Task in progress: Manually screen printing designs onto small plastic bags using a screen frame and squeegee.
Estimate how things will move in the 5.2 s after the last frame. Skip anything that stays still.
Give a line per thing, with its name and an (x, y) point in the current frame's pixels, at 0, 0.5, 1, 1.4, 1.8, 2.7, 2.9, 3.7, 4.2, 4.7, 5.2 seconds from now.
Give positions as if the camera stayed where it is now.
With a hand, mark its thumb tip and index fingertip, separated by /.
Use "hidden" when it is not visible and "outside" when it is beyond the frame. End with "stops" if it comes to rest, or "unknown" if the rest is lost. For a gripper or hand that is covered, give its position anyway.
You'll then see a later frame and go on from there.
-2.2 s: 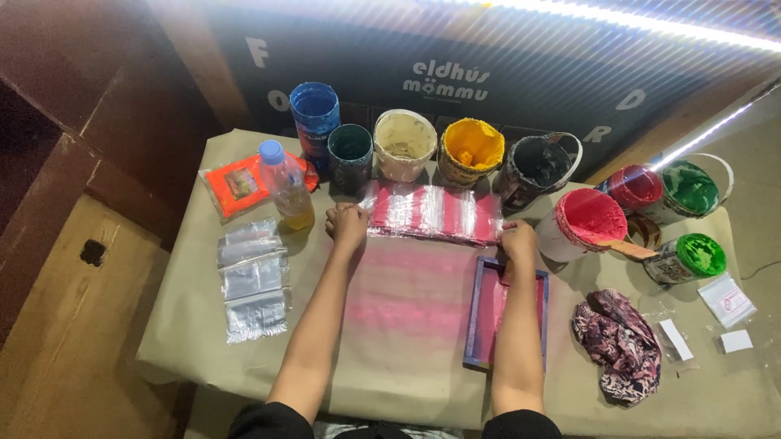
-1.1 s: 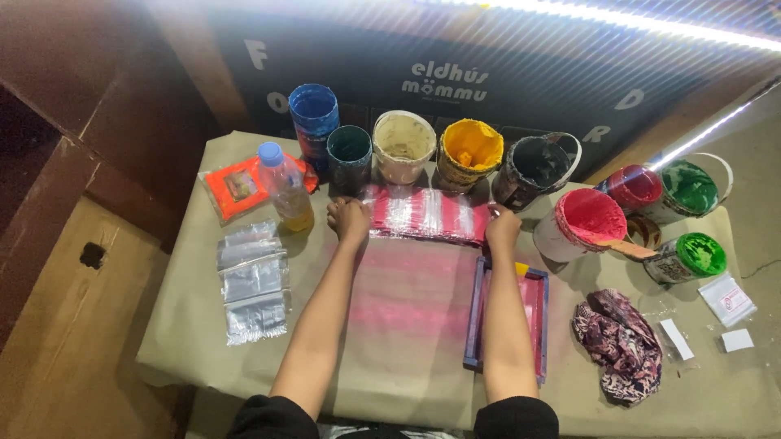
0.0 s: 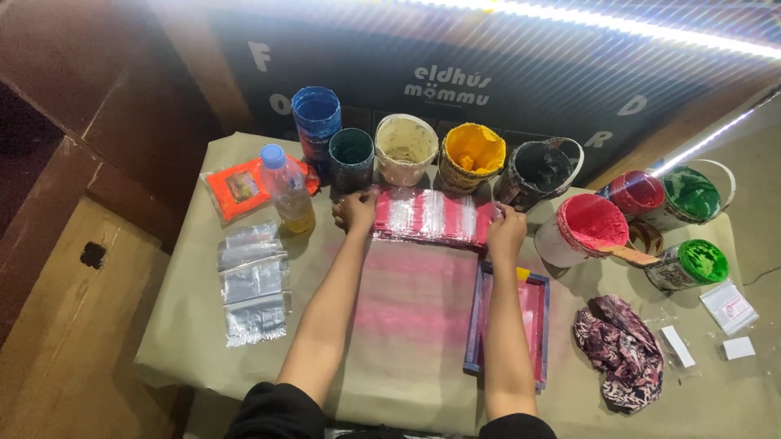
clear plastic bag: hidden hidden hidden hidden (255, 267) (252, 265) (251, 263) (291, 273) (299, 280) (334, 278) (405, 266)
left hand: (376, 192)/(369, 196) (367, 196)/(361, 198) (374, 208)/(378, 199) (353, 212)/(357, 202) (260, 272)/(219, 270) (224, 278)/(214, 272) (217, 278)/(212, 276) (288, 285)/(291, 280) (298, 286)/(298, 277) (292, 293)/(295, 268) (282, 270)/(266, 239)
right hand: (500, 217)/(499, 207) (447, 242)/(443, 230) (411, 271)/(402, 257) (410, 277)/(400, 263) (410, 282)/(403, 269) (420, 280)/(414, 267) (420, 281)/(415, 267) (308, 297)/(314, 249) (315, 295)/(306, 265) (376, 282)/(366, 253) (429, 264)/(437, 240)

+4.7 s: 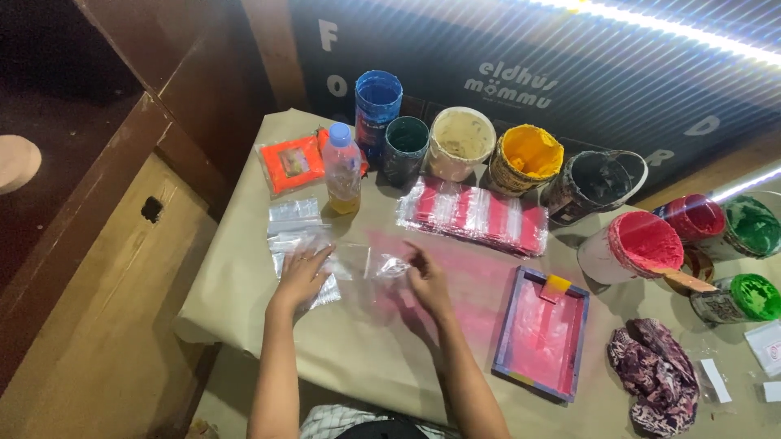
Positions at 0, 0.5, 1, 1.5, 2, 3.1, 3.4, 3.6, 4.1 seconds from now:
clear plastic bag: (372, 262) (446, 260) (422, 270) (425, 270) (432, 276) (441, 276) (438, 278) (434, 277) (426, 274)
left hand: (329, 270)/(334, 247) (321, 248)/(309, 215) (422, 310)/(421, 242) (410, 255)/(402, 242) (404, 262)/(405, 258) (389, 286)/(393, 262) (387, 266)/(386, 263) (374, 258)/(370, 255) (361, 261)/(358, 262)
right hand: (413, 272)/(407, 242) (472, 261)/(483, 238) (438, 258)/(443, 240) (471, 268)/(448, 253) (474, 277)/(488, 261) (490, 282)/(505, 263) (491, 283)/(506, 264) (491, 282)/(506, 264) (487, 280)/(497, 260)

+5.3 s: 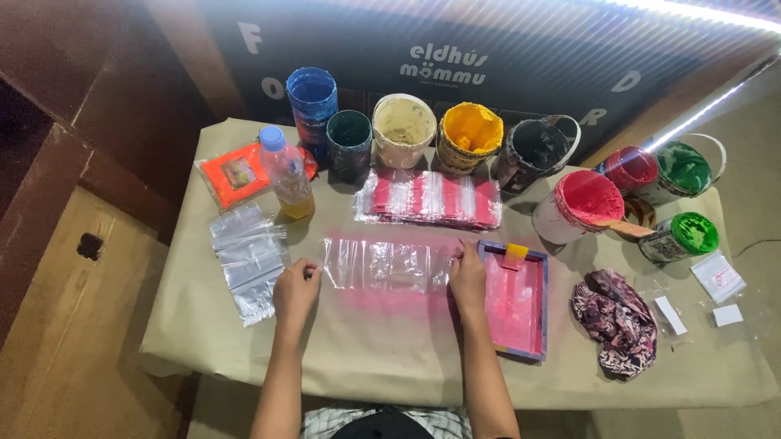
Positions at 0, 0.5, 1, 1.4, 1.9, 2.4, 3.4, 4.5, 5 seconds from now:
blue screen frame with pink mesh: (512, 300) (512, 300) (507, 300) (502, 297) (446, 276) stops
wooden spatula coated in pink ink: (622, 227) (622, 227) (622, 227) (622, 227) (622, 227) (622, 227) (608, 219) (665, 243) (665, 252)
left hand: (319, 272)/(316, 273) (333, 267)/(324, 257) (458, 303)/(458, 286) (468, 312)/(467, 286) (413, 297)/(407, 271) (411, 298)/(407, 271) (411, 295)/(411, 273) (406, 303)/(407, 277) (406, 304)/(409, 278)
right hand: (456, 262)/(460, 239) (475, 264)/(484, 245) (542, 292)/(556, 279) (539, 293)/(553, 279) (480, 268)/(488, 249) (479, 270)/(487, 253) (631, 221)/(640, 210) (693, 297)/(712, 293) (695, 312)/(711, 313)

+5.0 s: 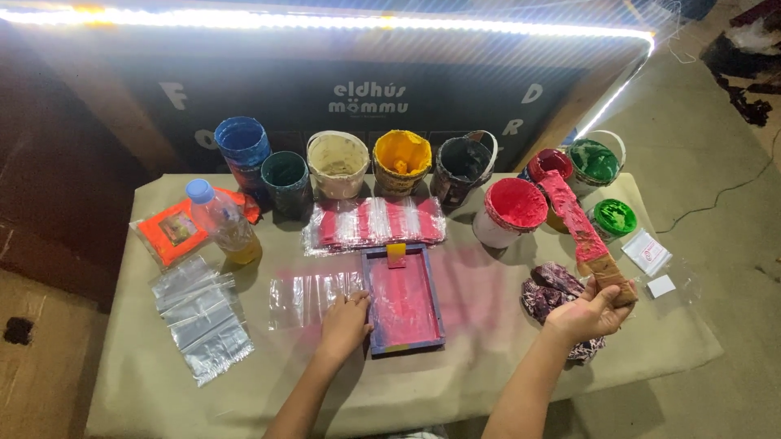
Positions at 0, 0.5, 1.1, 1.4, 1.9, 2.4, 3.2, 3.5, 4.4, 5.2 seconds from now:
wooden spatula coated in pink ink: (586, 238) (562, 254) (457, 285) (455, 286) (431, 299) (421, 301) (449, 271) (455, 268) (448, 274) (581, 237)
right hand: (619, 287)/(633, 286) (597, 291)/(611, 285) (505, 303)/(508, 294) (491, 301)/(493, 291) (464, 321)/(449, 316) (449, 325)/(432, 321) (491, 275)/(486, 270) (498, 267)/(494, 260) (480, 271)/(474, 268) (622, 264)/(639, 257)

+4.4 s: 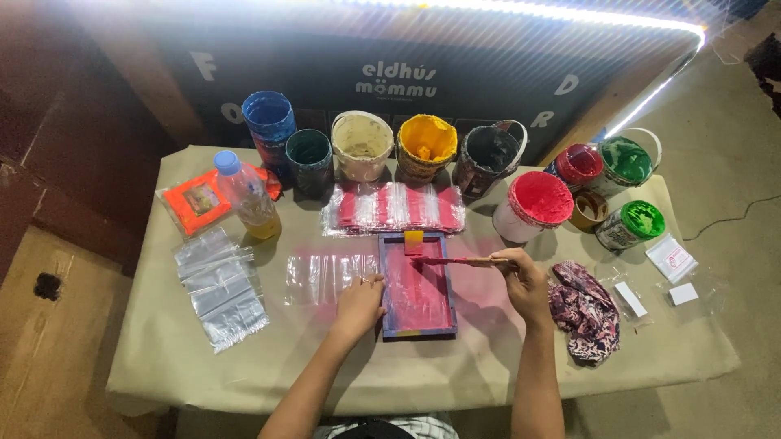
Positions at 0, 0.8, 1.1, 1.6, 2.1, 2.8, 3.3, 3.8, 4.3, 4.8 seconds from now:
small yellow squeegee: (414, 243) (414, 243) (414, 243) (414, 243) (411, 240) (420, 254) (422, 296) (419, 259) (421, 284) (417, 276)
wooden spatula coated in pink ink: (466, 262) (606, 235) (594, 217) (574, 210) stops
right hand: (499, 261)/(494, 257) (649, 265)/(667, 260) (636, 230)/(646, 221) (470, 216)/(463, 202) (423, 238)/(410, 234) (427, 259)/(420, 252) (429, 300)/(422, 295) (423, 261)/(416, 257) (427, 286)/(420, 283) (422, 280)/(416, 274)

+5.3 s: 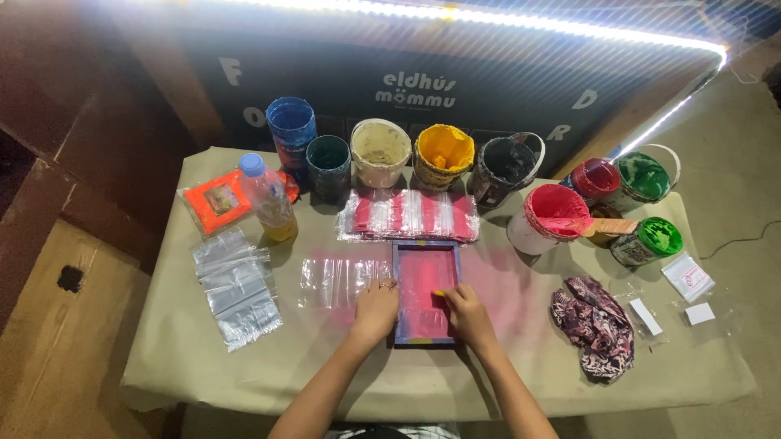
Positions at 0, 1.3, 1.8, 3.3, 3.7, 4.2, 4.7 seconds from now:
small yellow squeegee: (439, 296) (434, 262) (430, 304) (432, 259) (432, 301) (429, 260) (432, 302)
right hand: (446, 300)/(440, 296) (438, 265)/(437, 262) (438, 308)/(433, 302) (435, 260)/(429, 254) (440, 307)/(433, 299) (431, 263)/(429, 259) (440, 309)/(432, 299)

